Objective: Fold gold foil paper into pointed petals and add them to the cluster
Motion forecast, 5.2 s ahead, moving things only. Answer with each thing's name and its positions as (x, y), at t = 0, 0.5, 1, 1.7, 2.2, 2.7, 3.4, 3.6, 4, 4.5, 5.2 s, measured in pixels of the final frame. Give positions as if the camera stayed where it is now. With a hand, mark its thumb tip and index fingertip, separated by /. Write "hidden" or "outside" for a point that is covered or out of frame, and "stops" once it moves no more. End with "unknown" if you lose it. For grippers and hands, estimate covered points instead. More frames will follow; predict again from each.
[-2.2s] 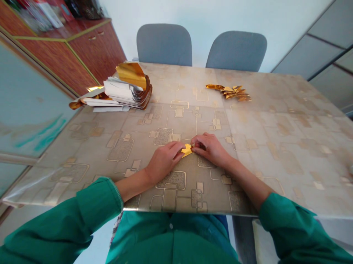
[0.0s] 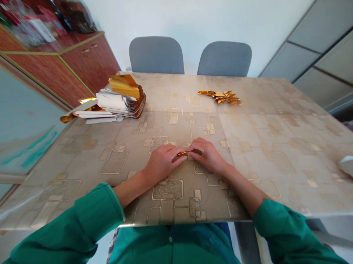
folded gold foil petal: (183, 153) (185, 154) (189, 156) (187, 151) (185, 152) (186, 153) (187, 152) (189, 155) (191, 158) stops
left hand: (184, 155)/(183, 154) (185, 153)/(185, 156) (185, 155)/(189, 155) (184, 152)/(184, 148) (186, 158)/(185, 157) (182, 151)/(183, 151) (181, 148)/(182, 149) (185, 154)/(187, 155) (184, 159)/(188, 155) (191, 168)/(192, 161) (189, 169)/(194, 163)
right hand: (186, 153)/(188, 156) (186, 153)/(190, 157) (189, 152)/(194, 158) (194, 148)/(193, 150) (187, 155)/(191, 156) (191, 153)/(189, 154) (196, 150)/(190, 152) (190, 151)/(190, 156) (191, 153)/(192, 158) (194, 160)/(192, 157) (197, 159)/(196, 155)

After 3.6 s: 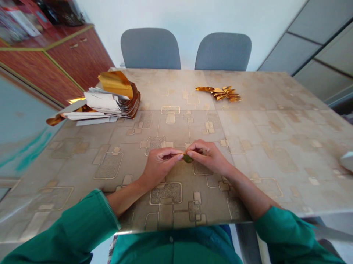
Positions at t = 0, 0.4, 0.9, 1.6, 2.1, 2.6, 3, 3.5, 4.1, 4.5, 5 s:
folded gold foil petal: (188, 157) (190, 159) (191, 159) (192, 158) (193, 158) (191, 157) (191, 155) (191, 160) (191, 162) stops
left hand: (183, 156)/(185, 156) (182, 160)/(186, 156) (190, 170)/(191, 161) (188, 171)/(194, 164) (187, 171)/(191, 166) (187, 159)/(186, 156) (187, 155)/(191, 154) (186, 173)/(189, 167) (185, 184)/(187, 170) (188, 182)/(186, 170) (187, 183)/(191, 166)
right hand: (188, 153)/(188, 157) (190, 154)/(191, 158) (193, 160)/(191, 157) (197, 160)/(195, 155) (200, 158)/(198, 154) (197, 155)/(198, 153) (199, 153)/(199, 156) (195, 169)/(194, 167) (199, 171)/(197, 168) (193, 165)/(194, 168) (192, 164)/(189, 160)

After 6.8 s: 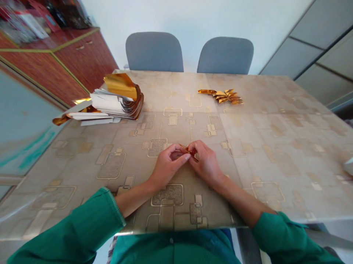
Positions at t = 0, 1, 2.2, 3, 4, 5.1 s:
folded gold foil petal: (187, 150) (182, 148) (184, 154) (185, 160) (186, 161) (181, 154)
left hand: (190, 156)/(188, 155) (186, 152)/(182, 150) (184, 154)/(187, 150) (185, 155)/(188, 156) (186, 157)/(188, 156) (183, 148)/(183, 147)
right hand: (190, 154)/(190, 154) (187, 155)/(185, 148) (187, 155)/(186, 152) (188, 153)/(186, 156) (188, 156)/(184, 155) (185, 164)/(182, 165)

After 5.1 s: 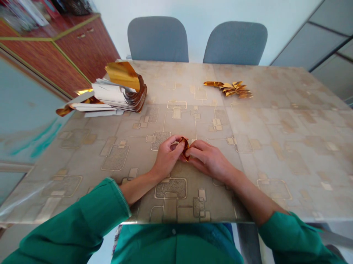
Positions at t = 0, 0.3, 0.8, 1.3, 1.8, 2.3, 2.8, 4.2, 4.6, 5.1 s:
folded gold foil petal: (185, 148) (185, 148) (190, 141) (189, 142) (189, 146) (189, 144) (191, 159) (195, 152) (191, 159) (188, 159)
left hand: (188, 142)/(187, 141) (187, 142)/(187, 142) (189, 148)/(191, 145) (192, 152)/(190, 153) (191, 150)/(190, 146) (189, 142)/(192, 139) (191, 153)/(193, 159) (199, 165)/(196, 149) (189, 152)/(190, 149) (187, 152)/(188, 151)
right hand: (188, 158)/(186, 159) (189, 157)/(187, 160) (196, 153)/(192, 156) (193, 155)/(193, 156) (193, 153)/(194, 156) (190, 155)/(193, 152) (192, 150)/(189, 151) (201, 145)/(198, 146) (193, 151)/(192, 149) (192, 153)/(192, 151)

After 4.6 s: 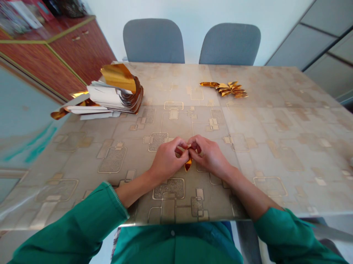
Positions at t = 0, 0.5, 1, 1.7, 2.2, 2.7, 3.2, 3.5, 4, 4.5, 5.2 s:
folded gold foil petal: (188, 159) (186, 159) (187, 160) (196, 151) (195, 149) (190, 142) (188, 141) (187, 140) (191, 137) (193, 140) (193, 141)
left hand: (187, 152)/(188, 149) (185, 152)/(186, 151) (186, 153)/(184, 152) (190, 163)/(198, 158) (192, 160)/(197, 158) (191, 155)/(191, 155) (187, 152)/(186, 153) (187, 151)/(187, 152) (188, 149)/(184, 131) (190, 154)/(190, 138) (192, 157)/(190, 134)
right hand: (191, 151)/(189, 149) (189, 153)/(189, 151) (191, 153)/(187, 152) (199, 143)/(199, 142) (198, 141)/(196, 141) (197, 151)/(194, 143) (191, 152)/(193, 155) (191, 153)/(190, 153) (192, 147)/(191, 150) (199, 143)/(198, 143) (204, 142)/(203, 140)

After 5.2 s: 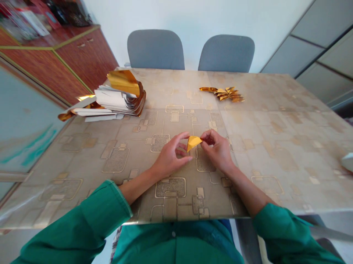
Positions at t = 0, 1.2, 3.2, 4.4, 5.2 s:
folded gold foil petal: (194, 142) (224, 121) (235, 98) hidden hidden
gold foil sheet: (124, 82) (124, 82) (124, 82) (124, 81) (161, 86)
left hand: (192, 157)/(190, 135) (183, 153)/(189, 148) (183, 154)/(191, 155) (138, 92)/(126, 98) (154, 109)/(158, 109)
right hand: (204, 143)/(203, 141) (232, 119)/(232, 119) (239, 99)/(242, 101) (241, 115)/(239, 108) (200, 138)/(194, 130)

